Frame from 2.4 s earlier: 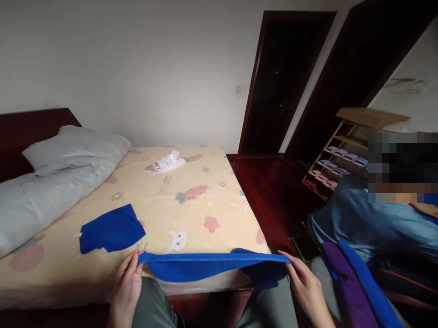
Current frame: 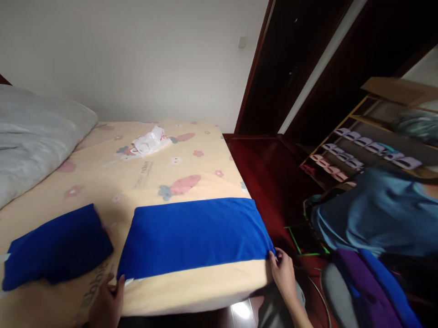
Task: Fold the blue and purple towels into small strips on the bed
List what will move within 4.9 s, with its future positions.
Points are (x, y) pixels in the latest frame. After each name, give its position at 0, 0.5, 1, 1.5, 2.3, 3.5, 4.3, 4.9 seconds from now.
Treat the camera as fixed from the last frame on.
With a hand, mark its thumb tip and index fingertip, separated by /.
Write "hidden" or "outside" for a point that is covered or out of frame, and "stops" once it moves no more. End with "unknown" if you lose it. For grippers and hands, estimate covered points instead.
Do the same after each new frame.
blue towel: (197, 235) (199, 235) (193, 242) (194, 241) (199, 243) (168, 252) (140, 283) outside
left hand: (123, 275)/(114, 272) (124, 274)/(121, 281) (105, 288)/(105, 285) unknown
right hand: (269, 248)/(273, 246) (275, 248)/(274, 249) (278, 259)/(274, 254) (279, 256)/(275, 252) (259, 200)/(256, 200) (146, 214)/(143, 215) (209, 226)/(209, 220) (323, 301)/(322, 292)

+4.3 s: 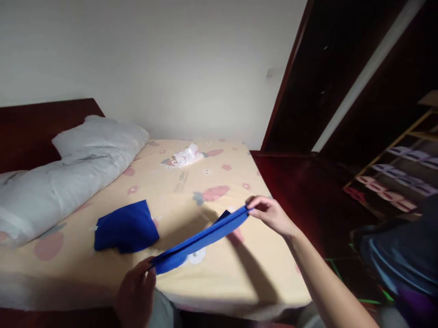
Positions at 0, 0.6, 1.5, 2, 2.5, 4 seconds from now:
blue towel: (201, 241) (269, 310) (232, 238) (231, 241) (234, 243) (235, 253)
left hand: (150, 265)/(148, 265) (193, 245)/(190, 243) (208, 216)/(205, 217) (200, 263)/(200, 269) (201, 274)/(205, 272) (202, 290)/(207, 288)
right hand: (249, 211)/(248, 209) (347, 279)/(348, 276) (253, 215)/(254, 213) (265, 269)/(265, 278) unknown

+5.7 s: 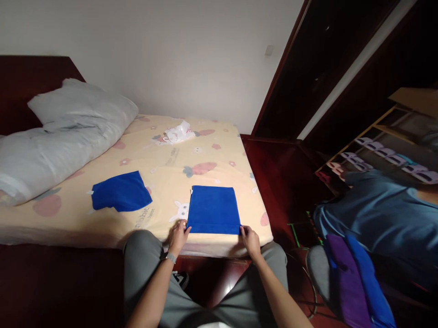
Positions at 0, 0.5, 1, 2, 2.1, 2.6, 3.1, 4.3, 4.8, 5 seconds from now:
blue towel: (214, 210) (214, 210) (214, 210) (213, 209) (213, 209) (214, 210) (214, 219) stops
left hand: (189, 226)/(188, 223) (187, 225)/(187, 222) (188, 225)/(190, 222) (197, 237)/(199, 223) (193, 235)/(196, 224) (185, 230)/(192, 223) (182, 243)/(193, 237) (189, 229)/(187, 225) (187, 230)/(189, 229) (188, 233)/(189, 230)
right hand: (242, 227)/(241, 227) (241, 227)/(242, 228) (242, 227)/(241, 225) (235, 236)/(233, 224) (236, 236)/(234, 224) (242, 235)/(233, 224) (246, 247)/(236, 239) (244, 233)/(244, 227) stops

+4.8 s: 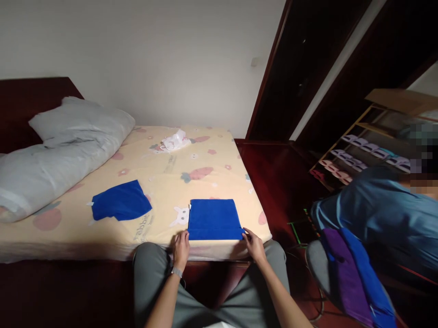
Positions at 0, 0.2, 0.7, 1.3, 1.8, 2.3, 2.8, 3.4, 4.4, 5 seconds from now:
left hand: (188, 233)/(190, 232) (189, 235)/(190, 233) (209, 244)/(213, 231) (194, 241)/(198, 230) (189, 237)/(195, 231) (189, 230)/(189, 225) (189, 223)/(191, 221) (190, 226)/(191, 221) (195, 235)/(198, 222) (189, 230)/(193, 225)
right hand: (243, 231)/(242, 227) (243, 233)/(242, 227) (217, 244)/(214, 232) (238, 242)/(234, 229) (243, 235)/(238, 228) (241, 234)/(239, 227) (241, 224)/(239, 219) (242, 226)/(240, 223) (234, 234)/(232, 222) (243, 230)/(238, 225)

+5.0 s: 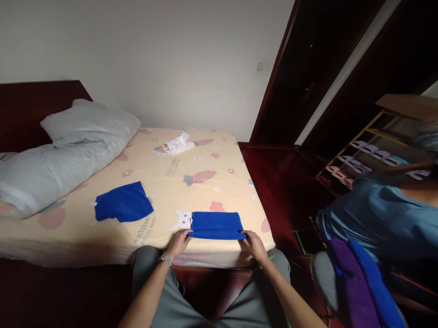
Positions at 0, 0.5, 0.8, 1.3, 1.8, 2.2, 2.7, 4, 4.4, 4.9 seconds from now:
blue towel: (216, 225) (216, 223) (216, 224) (216, 223) (216, 223) (216, 220) (216, 214) (216, 213) (216, 214) (215, 209)
left hand: (190, 235)/(194, 230) (192, 229)/(192, 226) (191, 227)/(192, 223) (198, 231)/(201, 220) (195, 233)/(201, 222) (194, 224)/(195, 218) (193, 211)/(193, 209) (191, 226)/(189, 215) (179, 230)/(175, 220) (180, 230)/(175, 220)
right hand: (245, 238)/(240, 232) (241, 232)/(240, 231) (244, 229)/(241, 227) (238, 229)/(236, 220) (237, 235)/(232, 222) (242, 227)/(239, 220) (240, 214)/(240, 210) (239, 220)/(240, 211) (237, 213)/(235, 217) (234, 206)/(233, 208)

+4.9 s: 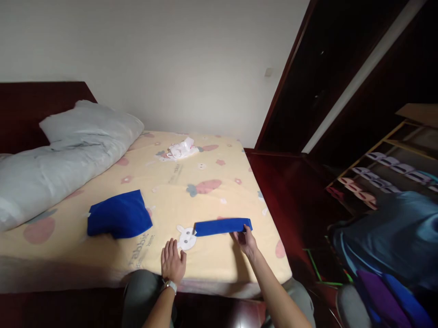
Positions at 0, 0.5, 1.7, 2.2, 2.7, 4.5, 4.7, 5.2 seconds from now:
blue towel: (222, 226) (238, 183) (249, 200) stops
blue towel: (120, 216) (120, 216) (120, 216) (123, 217) (217, 302) outside (228, 307) outside
left hand: (182, 252)/(177, 239) (182, 252)/(177, 238) (174, 249)/(172, 238) (152, 229)/(152, 233) unknown
right hand: (244, 224)/(242, 227) (254, 181)/(252, 182) (273, 236)/(271, 238) unknown

